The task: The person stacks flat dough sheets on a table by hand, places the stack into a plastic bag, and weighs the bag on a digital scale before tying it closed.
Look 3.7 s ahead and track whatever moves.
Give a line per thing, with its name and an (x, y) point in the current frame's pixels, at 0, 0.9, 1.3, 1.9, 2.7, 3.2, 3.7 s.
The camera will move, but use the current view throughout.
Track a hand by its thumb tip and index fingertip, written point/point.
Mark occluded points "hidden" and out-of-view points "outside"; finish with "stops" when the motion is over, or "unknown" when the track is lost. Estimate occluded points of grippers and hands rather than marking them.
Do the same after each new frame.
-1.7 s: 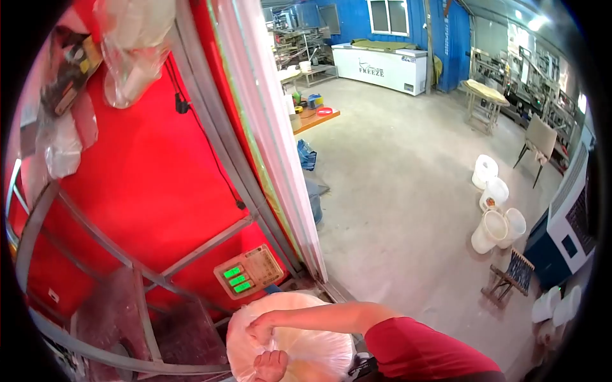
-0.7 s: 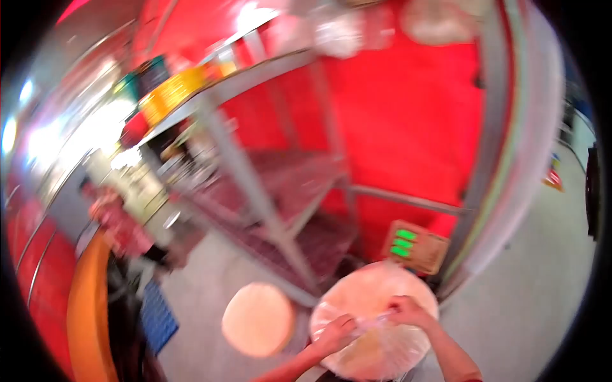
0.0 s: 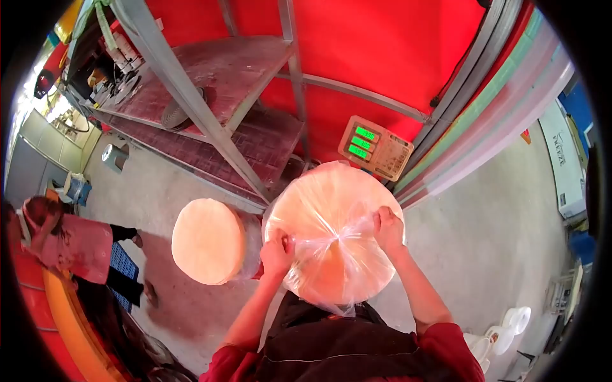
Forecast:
clear plastic bag of round dough sheets: (335, 234) (349, 225) (346, 230) (343, 239) (346, 239) (349, 247) (360, 248)
left hand: (293, 239)/(289, 237) (350, 227)/(351, 219) (349, 204)/(343, 218) (340, 231)/(335, 239) (345, 198)/(349, 193) (339, 191)/(341, 189) (321, 208)/(328, 212)
right hand: (374, 216)/(377, 215) (369, 200)/(367, 198) (344, 277)/(386, 258) (321, 265)/(324, 247) (304, 264)/(312, 244) (334, 260)/(334, 249) (372, 208)/(361, 210)

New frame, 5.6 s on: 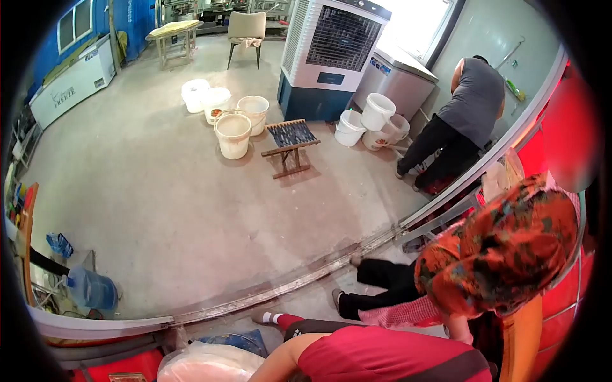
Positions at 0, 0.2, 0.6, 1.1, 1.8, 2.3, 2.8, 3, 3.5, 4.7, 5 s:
clear plastic bag of round dough sheets: hidden (211, 381) outside outside outside outside outside outside outside outside outside

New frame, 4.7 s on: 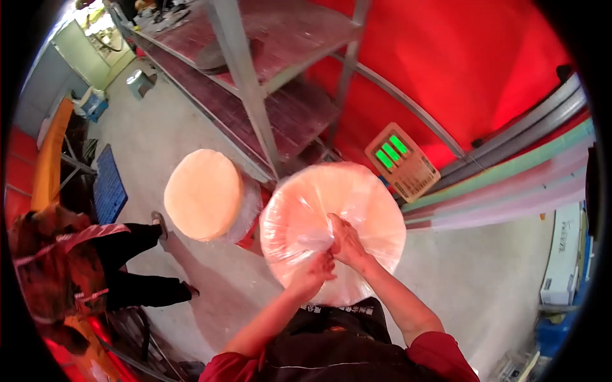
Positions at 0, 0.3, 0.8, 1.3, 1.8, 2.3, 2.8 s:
clear plastic bag of round dough sheets: (333, 232) (321, 237) (310, 236) (306, 244) (315, 237) stops
left hand: (332, 275)/(333, 251) (233, 234)/(217, 194) (233, 255)/(238, 252) (269, 277)/(274, 271) (299, 257)/(304, 252) (273, 256)/(282, 228) unknown
right hand: (332, 242)/(331, 213) (330, 239)/(327, 221) (335, 240)/(344, 219) (332, 239)/(334, 228) (334, 236)/(336, 224) (331, 240)/(338, 225) (331, 238)/(337, 229)

